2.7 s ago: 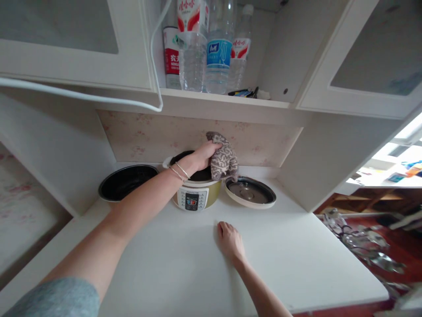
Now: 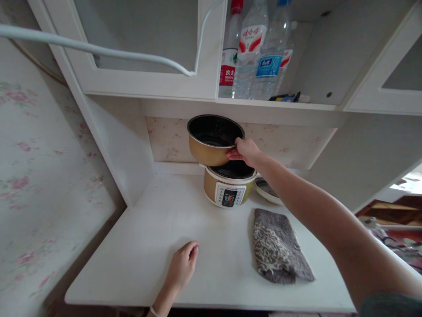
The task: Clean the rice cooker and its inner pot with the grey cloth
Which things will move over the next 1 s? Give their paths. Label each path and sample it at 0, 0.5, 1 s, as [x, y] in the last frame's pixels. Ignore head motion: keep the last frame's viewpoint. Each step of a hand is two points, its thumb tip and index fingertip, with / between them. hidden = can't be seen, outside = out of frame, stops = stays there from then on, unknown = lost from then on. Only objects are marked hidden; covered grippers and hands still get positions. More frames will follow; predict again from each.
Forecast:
gold inner pot with black lining: [215, 140] [233, 154] [232, 163]
right hand: [235, 140]/[229, 145] [251, 154]/[245, 157] [246, 167]/[245, 169]

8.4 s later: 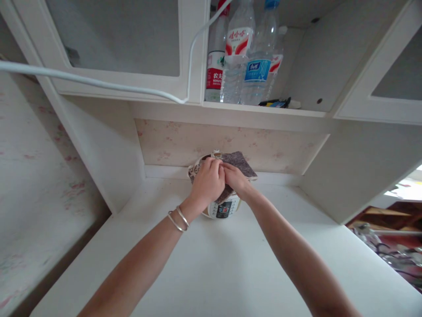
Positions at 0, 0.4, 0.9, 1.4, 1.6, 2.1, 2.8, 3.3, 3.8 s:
grey patterned cloth: [231, 168] [220, 170] [204, 154] [247, 159] [236, 170] [205, 156] [231, 160] [203, 167] [227, 239]
left hand: [220, 167]/[222, 164] [233, 190]/[225, 166] [209, 143]/[208, 150] [260, 165]/[253, 163] [266, 186]/[258, 181] [204, 148]/[204, 150] [257, 173]/[254, 171] [209, 175]/[204, 165] [244, 254]/[241, 232]
right hand: [220, 166]/[215, 166] [256, 189]/[253, 190] [249, 228]/[245, 232] [248, 228]/[245, 233] [249, 229]/[245, 233] [247, 230]/[244, 235] [248, 229]/[245, 235] [248, 230]/[244, 235] [256, 234]/[247, 227]

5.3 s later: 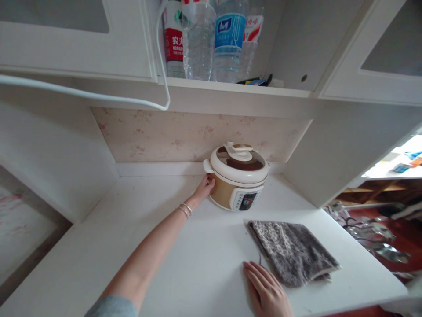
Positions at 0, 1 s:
gold and white rice cooker body: [236, 188] [264, 189]
round white and brown cooker lid: [239, 161] [270, 163]
left hand: [215, 179]/[211, 173] [192, 239]/[192, 247]
right hand: [248, 287]/[244, 270] [241, 274]/[237, 264]

